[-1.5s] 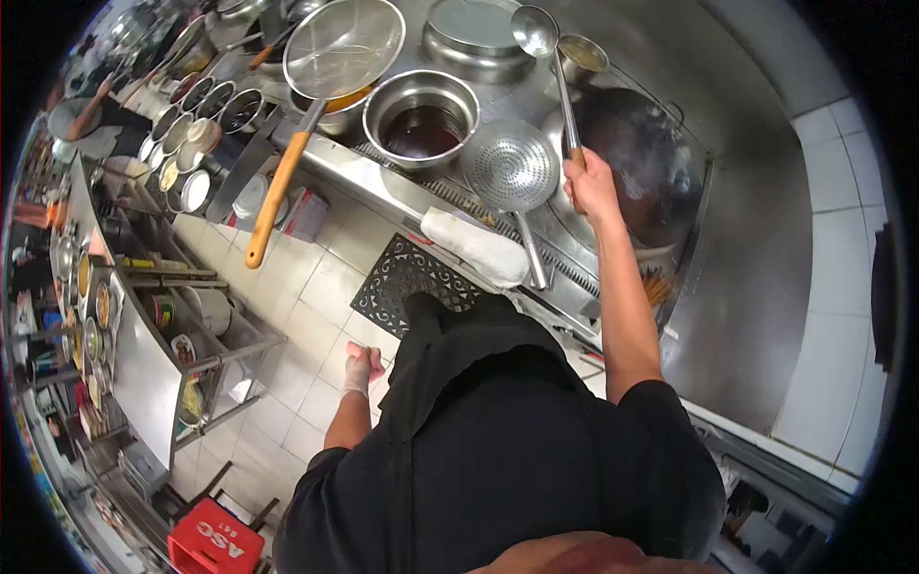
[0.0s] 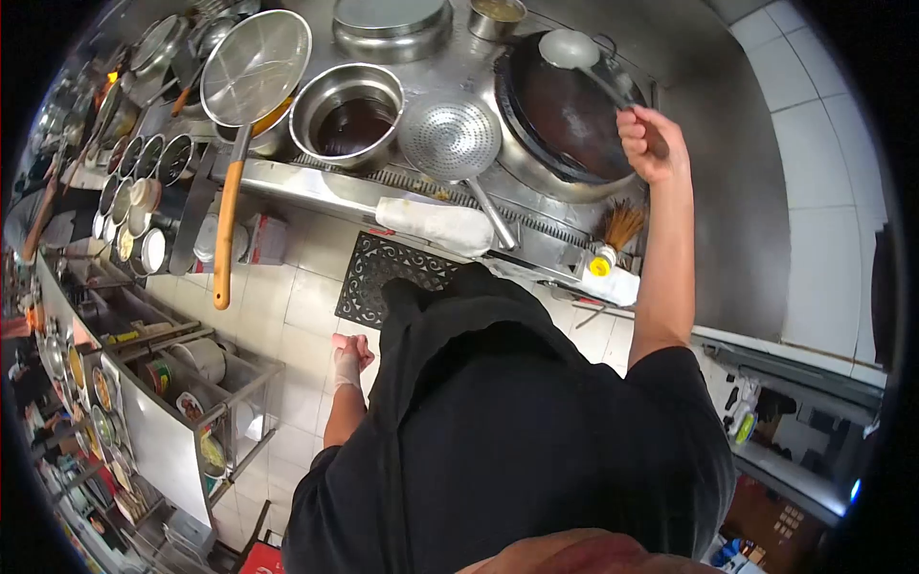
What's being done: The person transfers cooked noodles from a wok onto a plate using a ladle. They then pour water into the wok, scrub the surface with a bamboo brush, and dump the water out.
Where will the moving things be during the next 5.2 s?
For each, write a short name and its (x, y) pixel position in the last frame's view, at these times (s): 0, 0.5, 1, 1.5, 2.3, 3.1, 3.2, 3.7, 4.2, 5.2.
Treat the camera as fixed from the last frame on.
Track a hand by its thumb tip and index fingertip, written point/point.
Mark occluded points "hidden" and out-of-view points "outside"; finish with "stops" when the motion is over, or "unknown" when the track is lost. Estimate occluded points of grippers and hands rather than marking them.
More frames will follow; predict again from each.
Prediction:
long steel ladle with wooden handle: (610, 90) (651, 150) (638, 177) (611, 196) (611, 196) (611, 196) (611, 196) (611, 196) (611, 196) (624, 191)
left hand: (357, 335)/(359, 340) (353, 310)/(357, 318) (376, 315)/(377, 321) (370, 307)/(371, 316) (363, 321)/(359, 326) (373, 317)/(368, 325) (368, 315)/(366, 326) (362, 314)/(359, 322) (368, 308)/(365, 319) (370, 339)/(371, 351)
right hand: (637, 105)/(634, 115) (633, 231)/(649, 208) (619, 252)/(638, 231) (585, 274)/(588, 268) (561, 281)/(550, 277) (593, 295)/(589, 299) (575, 298)/(569, 300) (563, 279)/(554, 273) (603, 284)/(613, 287) (626, 283)/(642, 285)

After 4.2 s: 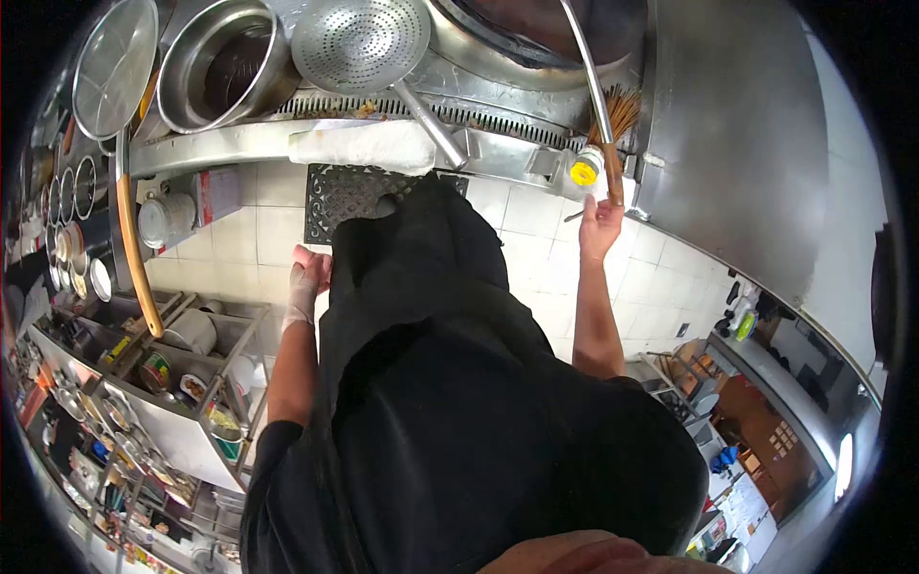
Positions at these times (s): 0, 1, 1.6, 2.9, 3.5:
long steel ladle with wooden handle: (593, 80) (613, 77) (617, 69) stops
left hand: (315, 254)/(317, 264) (328, 282)/(334, 291) (327, 270)/(332, 281) (330, 289)/(329, 301) (334, 288)/(332, 299)
right hand: (588, 198)/(601, 199) (618, 190)/(638, 193) (511, 249)/(524, 230) (527, 186)/(533, 189) (535, 177)/(540, 187)

